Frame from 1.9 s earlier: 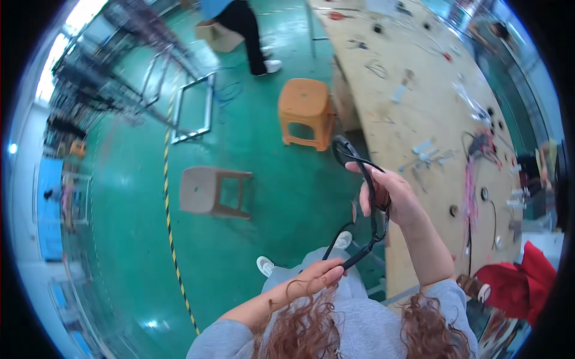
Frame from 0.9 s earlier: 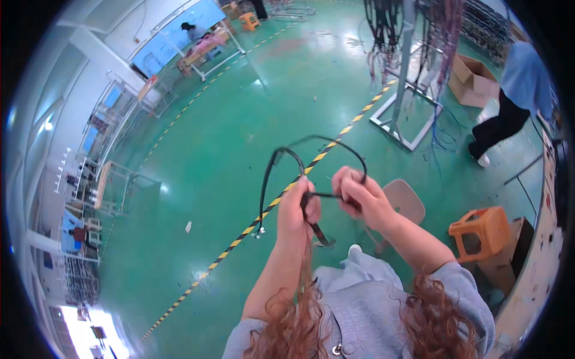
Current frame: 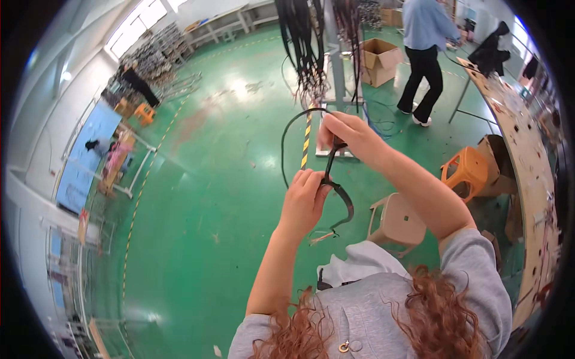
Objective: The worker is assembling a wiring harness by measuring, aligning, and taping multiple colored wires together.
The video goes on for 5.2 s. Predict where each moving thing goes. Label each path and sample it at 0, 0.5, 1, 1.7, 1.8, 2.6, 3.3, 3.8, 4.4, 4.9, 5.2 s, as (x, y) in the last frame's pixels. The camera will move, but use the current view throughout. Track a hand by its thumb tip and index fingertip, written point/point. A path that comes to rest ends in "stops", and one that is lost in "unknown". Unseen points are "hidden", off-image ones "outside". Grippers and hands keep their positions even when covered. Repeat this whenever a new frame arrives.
black branched wiring harness: (327, 178) (359, 133) (320, 188) (302, 209) (303, 212) (302, 221) (285, 213) (282, 234) (302, 250) (309, 214) (343, 115)
left hand: (325, 187)/(324, 178) (360, 140)/(353, 148) (314, 192)/(324, 198) (280, 174)/(287, 181) (283, 174)/(289, 182) (270, 181)/(282, 190) (264, 193)/(277, 194) (281, 198)/(293, 208) (294, 256)/(290, 239) (311, 224)/(302, 225) (318, 147)/(309, 147)
right hand: (326, 115)/(330, 140) (349, 62)/(356, 70) (334, 171)/(335, 177) (302, 215)/(312, 218) (304, 215)/(314, 219) (316, 232)/(316, 221) (299, 204)/(312, 230) (304, 223)/(323, 251) (292, 244)/(315, 260) (298, 227)/(302, 217) (343, 138)/(348, 141)

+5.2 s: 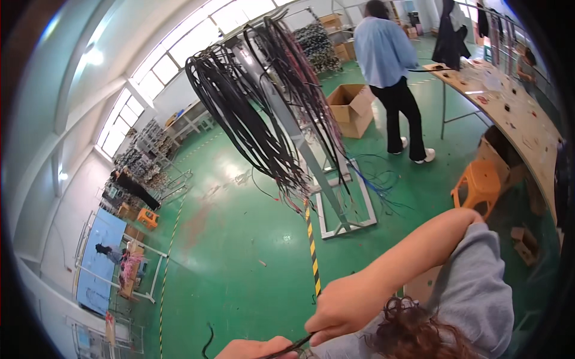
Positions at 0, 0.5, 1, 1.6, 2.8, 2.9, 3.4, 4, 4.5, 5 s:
black branched wiring harness: (305, 340) (263, 213) (182, 165) (180, 141) (186, 67) (174, 74) (174, 74) hidden hidden hidden
black wiring harness with colored wire ends: hidden hidden hidden hidden (295, 52) (300, 45) (338, 84) (388, 264) (392, 300) (459, 345)
left hand: (292, 355)/(283, 354) (250, 247)/(248, 250) (180, 182)/(198, 174) (182, 147)/(189, 143) (192, 89)/(185, 84) (194, 122)/(188, 109) (230, 197)/(229, 185) (359, 290)/(374, 288) (390, 295)/(397, 303) (461, 341)/(464, 344)
right hand: (316, 344)/(329, 326) (288, 232)/(294, 227) (193, 171)/(201, 168) (227, 151)/(229, 148) (274, 23)/(278, 31) (276, 11)/(280, 17) (344, 79)/(342, 92) (407, 210)/(393, 219) (392, 331)/(387, 328) outside

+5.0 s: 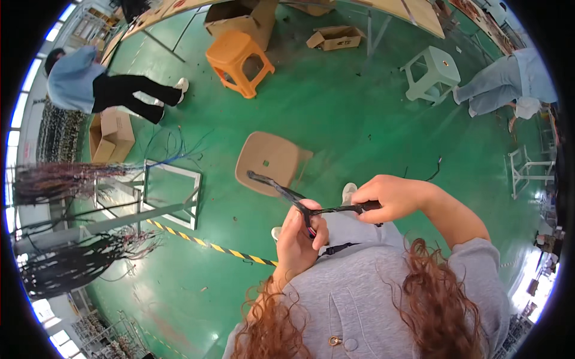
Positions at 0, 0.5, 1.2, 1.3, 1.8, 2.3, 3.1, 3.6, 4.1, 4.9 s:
black wiring harness with colored wire ends: (307, 212) (359, 103) (340, 4) outside outside outside outside outside outside outside
steel ruler: (409, 12) (409, 12) (405, 5) (402, 6) (405, 13) outside outside (403, 7) (409, 13) (409, 13)
left hand: (297, 213)/(311, 206) (365, 101)/(369, 106) (340, 2)/(338, 4) outside outside outside outside outside outside outside
right hand: (359, 221)/(360, 215) (383, 112)/(394, 119) (402, 31)/(409, 29) (403, 30)/(409, 29) (411, 30)/(413, 31) outside outside (417, 18)/(420, 21) outside outside

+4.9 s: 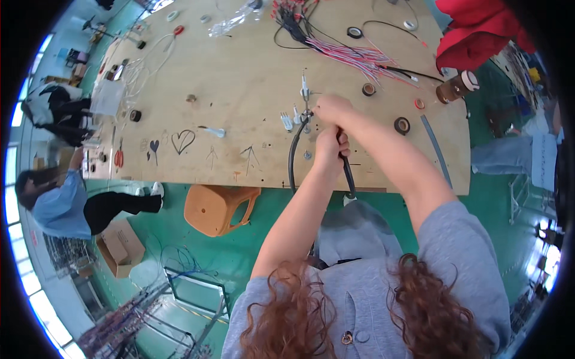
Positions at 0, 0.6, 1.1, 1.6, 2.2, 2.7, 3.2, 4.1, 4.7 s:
black wiring harness with colored wire ends: (337, 139) (355, 161) (359, 187) (386, 208) (363, 221) (372, 222) (372, 220) (401, 235) (427, 246)
left hand: (339, 127)/(343, 133) (344, 139)/(350, 139) (315, 128)/(319, 132) (431, 261)/(431, 252) (406, 273)/(401, 272) (410, 265)/(410, 269) (409, 257)/(409, 256) (419, 271)/(417, 267) (439, 271)/(438, 270)
right hand: (316, 114)/(322, 115) (360, 189)/(362, 202) (437, 281)/(438, 282) (437, 270)/(441, 269) (424, 254)/(420, 254) (418, 255)/(408, 259) (419, 258)/(408, 258) (443, 250)/(434, 261) (452, 261)/(440, 263)

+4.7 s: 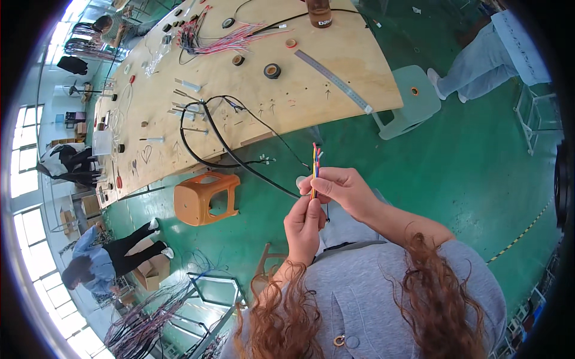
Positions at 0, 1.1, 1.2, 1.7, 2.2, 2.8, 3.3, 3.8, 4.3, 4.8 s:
left hand: (315, 200)/(325, 200) (313, 207)/(322, 206) (313, 208)/(320, 206) (315, 211)/(320, 206) (317, 211)/(322, 206) (316, 210)/(321, 207) (314, 212)/(324, 210) (316, 212)/(324, 212) (314, 209)/(323, 210) (314, 210)/(328, 217)
right hand: (317, 178)/(303, 186) (316, 195)/(313, 185) (317, 193)/(319, 186) (320, 193)/(320, 194) (322, 194)/(322, 189) (323, 195)/(324, 192) (325, 196)/(327, 195) (329, 188)/(332, 191) (320, 200)/(323, 202) (321, 201)/(311, 206)

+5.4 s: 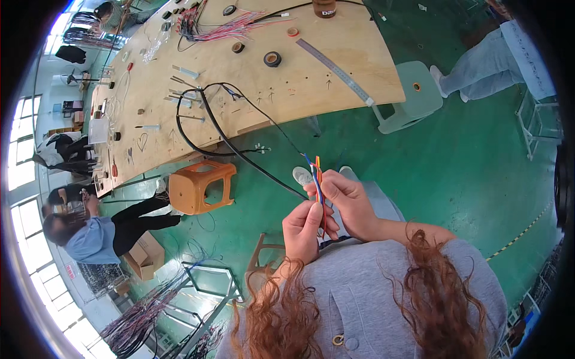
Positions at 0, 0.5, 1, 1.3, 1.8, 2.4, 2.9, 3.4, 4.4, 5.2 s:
black wiring harness with colored wire ends: (235, 152) (237, 150) (236, 151) (237, 153) (230, 150) (271, 165) (308, 161) (357, 175) (380, 179) (374, 182)
left hand: (314, 203)/(328, 212) (315, 199)/(330, 208) (257, 166)/(275, 175) (181, 190)/(210, 196) (150, 208)/(168, 215) (184, 241)/(194, 250) (186, 213)/(197, 222) (421, 163)/(423, 167) (417, 201)/(407, 207) (410, 202)/(401, 209)
right hand: (325, 184)/(311, 192) (323, 184)/(317, 196) (292, 206)/(280, 200) (245, 227)/(242, 215) (280, 211)/(284, 200) (378, 125)/(371, 130) (454, 128)/(448, 130) (509, 185)/(499, 178) (493, 227)/(484, 226) (497, 231)/(493, 225)

